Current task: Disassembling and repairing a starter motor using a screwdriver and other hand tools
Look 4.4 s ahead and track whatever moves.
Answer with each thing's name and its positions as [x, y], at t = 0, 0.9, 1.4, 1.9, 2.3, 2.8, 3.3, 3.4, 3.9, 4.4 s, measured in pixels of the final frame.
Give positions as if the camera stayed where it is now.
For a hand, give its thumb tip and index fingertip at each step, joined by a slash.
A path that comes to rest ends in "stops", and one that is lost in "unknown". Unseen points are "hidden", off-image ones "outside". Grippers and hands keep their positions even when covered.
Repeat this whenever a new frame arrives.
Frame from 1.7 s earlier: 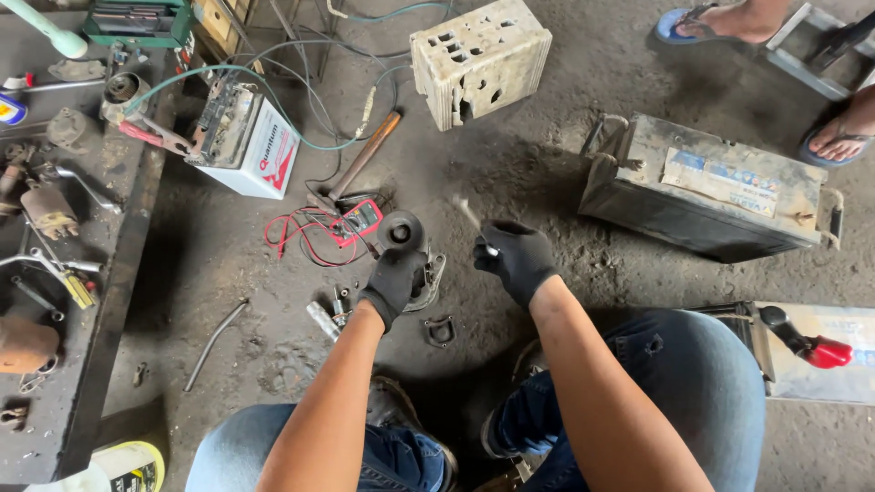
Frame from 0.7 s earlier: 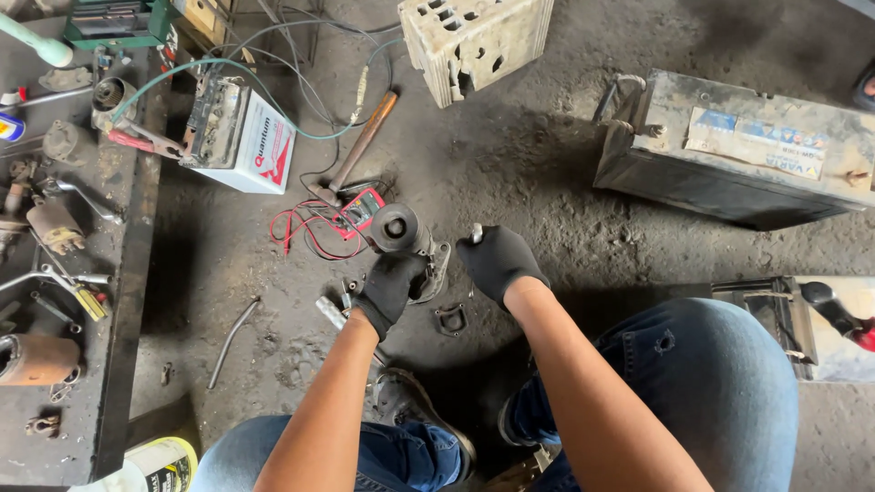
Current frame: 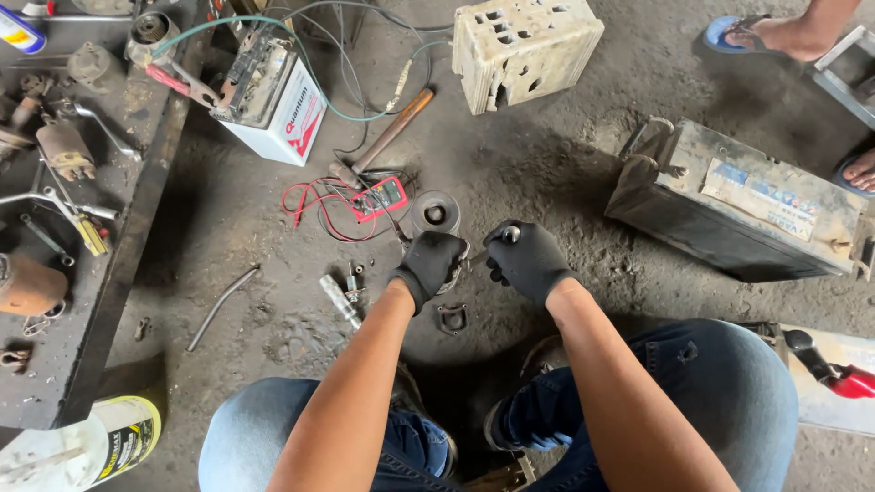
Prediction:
long silver combination wrench: [507, 243] [476, 283] [477, 285] [478, 287] [474, 292] [471, 302] [478, 301] [478, 297] [469, 301] [465, 302]
left hand: [458, 251]/[455, 261] [462, 247]/[460, 254] [461, 247]/[458, 256] [466, 245]/[461, 256] [465, 244]/[459, 256] [463, 255]/[454, 262] [453, 265]/[446, 269] stops
right hand: [493, 246]/[487, 247] [480, 282]/[477, 272] [479, 291]/[475, 278] [476, 297]/[475, 283] [477, 287]/[463, 306] [459, 287]/[461, 294] [455, 276]/[457, 266] [455, 275]/[458, 269] [456, 265]/[453, 278] [446, 287]/[451, 299]

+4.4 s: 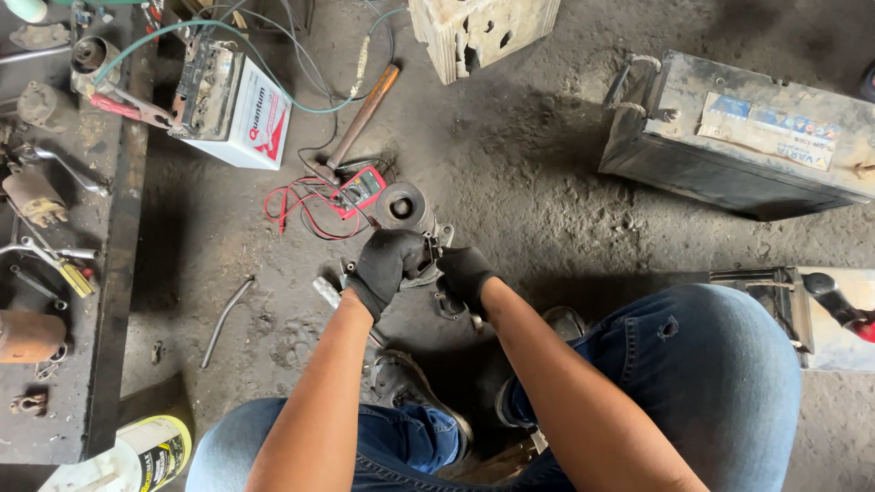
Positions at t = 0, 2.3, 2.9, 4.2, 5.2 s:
left hand: [426, 261]/[416, 266] [434, 222]/[442, 222] [432, 225]/[436, 218] [439, 220]/[438, 227] [439, 224]/[434, 229]
right hand: [436, 271]/[444, 282] [454, 267]/[445, 270] [450, 281]/[450, 241] [434, 255]/[440, 259] [451, 238]/[453, 263]

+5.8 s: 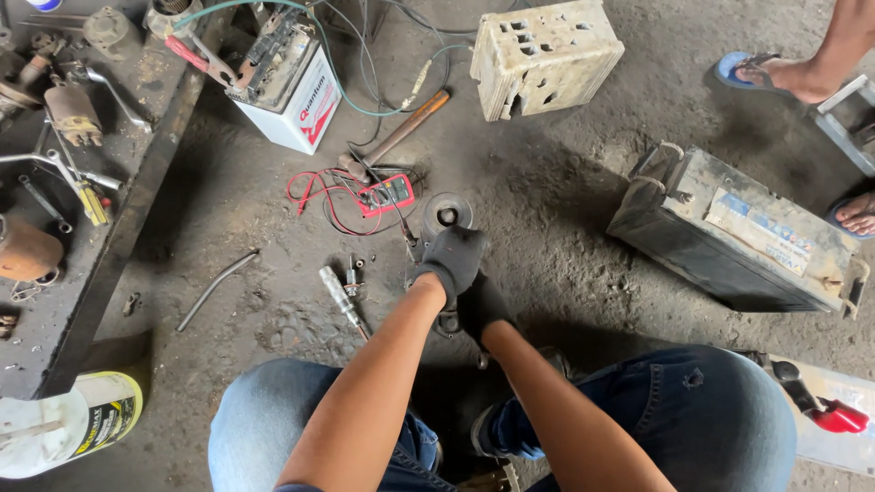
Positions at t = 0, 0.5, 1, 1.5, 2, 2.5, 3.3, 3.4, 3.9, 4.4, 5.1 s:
left hand: [474, 245]/[472, 251] [473, 234]/[468, 232] [478, 233]/[475, 242] [468, 236]/[466, 235] [470, 239]/[465, 238] [473, 243]/[468, 248] [468, 239]/[462, 247] [471, 238]/[464, 246] [470, 253]/[468, 255] [463, 231]/[458, 237] [476, 253]/[473, 258]
right hand: [460, 287]/[465, 290] [477, 297]/[487, 271] [474, 264]/[476, 293] [464, 305]/[460, 322] [477, 289]/[474, 297] [472, 273]/[472, 269] [476, 293]/[481, 281] [477, 281]/[480, 289] [474, 270]/[465, 292] [475, 290]/[465, 297] [467, 273]/[473, 280]

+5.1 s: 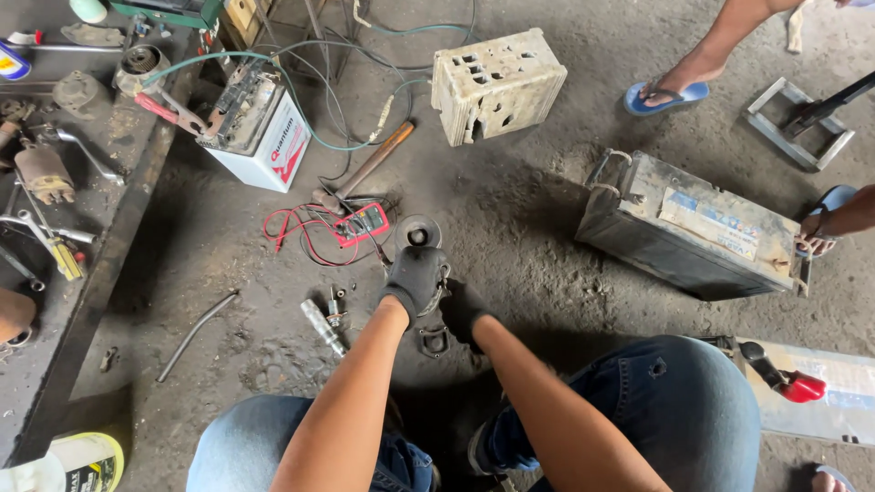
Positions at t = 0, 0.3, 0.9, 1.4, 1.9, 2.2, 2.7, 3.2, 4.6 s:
left hand: [447, 266]/[445, 271] [429, 247]/[430, 253] [442, 263]/[437, 272] [450, 248]/[443, 250] [443, 239]/[444, 251] [441, 266]/[440, 272] [436, 244]/[434, 244] [440, 266]/[439, 273] [442, 263]/[438, 262]
right hand: [442, 287]/[448, 294] [441, 317]/[445, 292] [441, 295]/[447, 285] [387, 308]/[397, 313] [455, 270]/[447, 301] [444, 280]/[443, 295] [443, 326]/[441, 319] [446, 286]/[444, 289] [451, 287]/[451, 294]

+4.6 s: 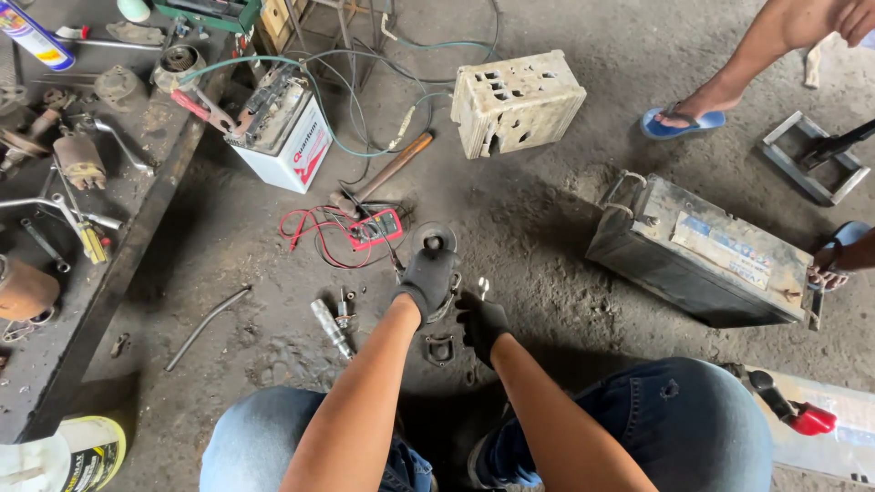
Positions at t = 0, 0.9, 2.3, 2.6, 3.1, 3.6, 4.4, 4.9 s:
long silver combination wrench: [477, 328] [472, 314] [474, 308] [474, 312] [469, 309] [471, 304] [492, 323] [427, 314]
left hand: [453, 271]/[450, 269] [459, 265]/[451, 270] [460, 247]/[451, 267] [435, 215]/[437, 248] [375, 259]/[371, 275] [429, 259]/[418, 269] [461, 306]/[437, 307] [373, 240]/[355, 245]
right hand: [460, 295]/[459, 302] [453, 286]/[451, 291] [450, 286]/[454, 285] [450, 289]/[451, 290] [450, 283]/[456, 289] [449, 290]/[454, 290] [477, 303]/[474, 304] [388, 337]/[395, 343]

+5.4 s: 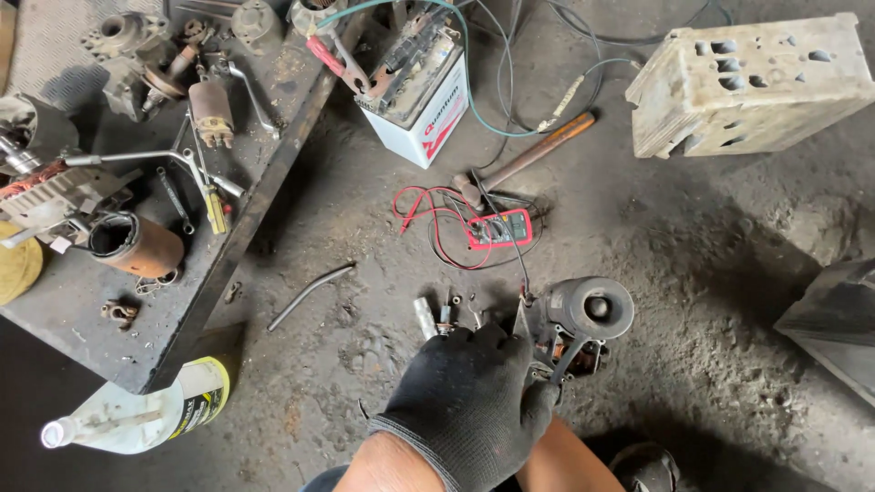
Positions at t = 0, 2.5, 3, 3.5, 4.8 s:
grey metal starter motor: [581, 325] [563, 314] [594, 357] [581, 332] [574, 324]
long silver combination wrench: [481, 328] [516, 424] stops
short dark wrench: [566, 361] [546, 346] [559, 365] [544, 342] [527, 329]
left hand: [554, 382]/[518, 367] [584, 416]/[577, 359] [623, 410]/[574, 384] [568, 394]/[554, 348] [576, 353]/[569, 348]
right hand: [457, 349]/[460, 350] [590, 335]/[579, 337] [592, 366]/[588, 360] [605, 353]/[601, 362] [597, 359]/[594, 359]

